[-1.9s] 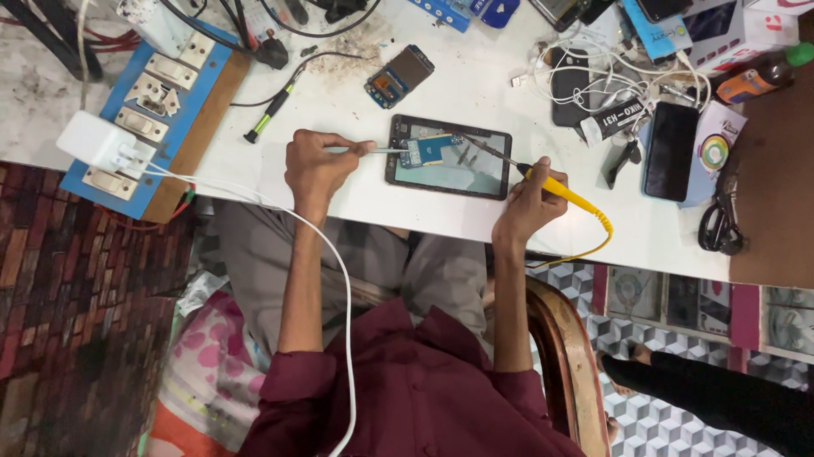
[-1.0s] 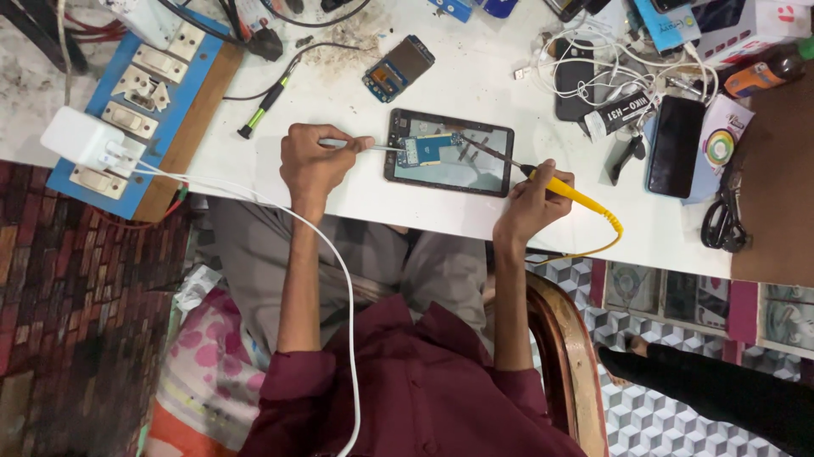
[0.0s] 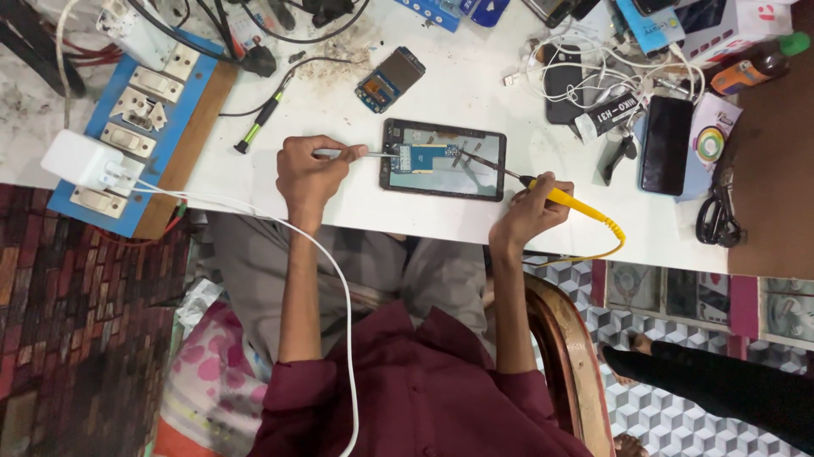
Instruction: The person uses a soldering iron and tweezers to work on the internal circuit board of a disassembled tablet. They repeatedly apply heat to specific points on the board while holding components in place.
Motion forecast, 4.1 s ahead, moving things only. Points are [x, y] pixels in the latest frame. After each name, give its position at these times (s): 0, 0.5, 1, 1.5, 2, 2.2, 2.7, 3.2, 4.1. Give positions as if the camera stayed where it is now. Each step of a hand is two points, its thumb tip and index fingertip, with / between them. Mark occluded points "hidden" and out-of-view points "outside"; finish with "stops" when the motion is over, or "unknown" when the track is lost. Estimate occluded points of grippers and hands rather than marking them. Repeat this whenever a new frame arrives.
metal tweezers: [355, 154] [358, 155] [369, 155] [378, 149] [378, 142] [379, 147] [348, 146] [352, 154] [356, 161]
left hand: [366, 147]/[346, 155] [365, 154]/[341, 143] [359, 159]/[356, 150] [377, 158]/[365, 133] [375, 152]/[365, 126] [368, 142]/[374, 134] [290, 123]/[315, 125] [304, 133]/[325, 143] [301, 132]/[320, 138]

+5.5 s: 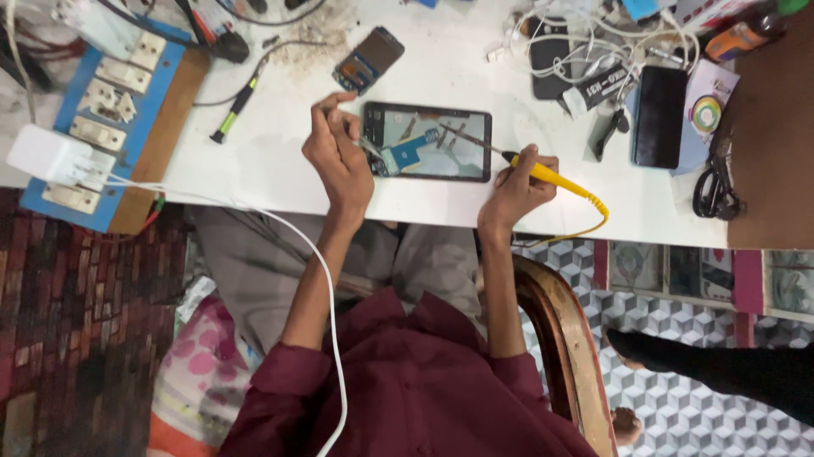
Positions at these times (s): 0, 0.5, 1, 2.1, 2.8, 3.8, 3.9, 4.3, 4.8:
metal tweezers: [365, 145] [365, 144] [369, 155] [366, 162] [373, 167] [320, 162] [319, 160] [323, 163] [327, 169]
left hand: [331, 107]/[351, 95] [344, 112]/[361, 105] [359, 126]/[376, 120] [361, 129]/[375, 127] [372, 137]/[389, 135] [283, 152]/[305, 148] [285, 151]/[308, 148] [286, 154]/[306, 142] [298, 158]/[303, 160]

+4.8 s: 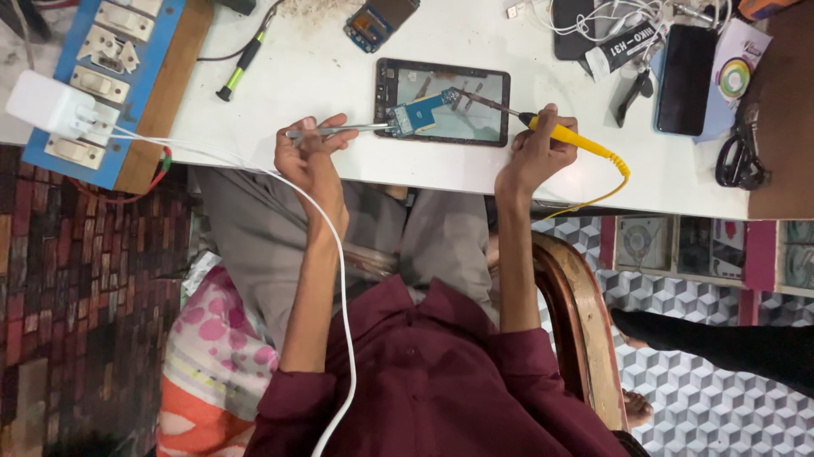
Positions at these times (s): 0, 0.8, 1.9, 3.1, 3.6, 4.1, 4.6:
metal tweezers: [338, 131] [368, 111] [401, 104] [412, 102] [413, 105] [419, 110] [414, 113]
blue circuit board: [420, 114] [418, 103] [427, 107] [435, 105] [430, 111] [432, 120] [431, 120]
left hand: [308, 118]/[313, 121] [359, 112]/[356, 124] [389, 123]/[397, 114] [410, 103]/[400, 124] [410, 116]/[400, 129] [405, 113]/[394, 117] [402, 120]/[393, 109]
right hand: [557, 106]/[544, 127] [558, 103]/[544, 125] [548, 106]/[540, 127] [550, 112]/[539, 132] [565, 109]/[551, 131] [565, 122]/[554, 140] [552, 121]/[546, 143]

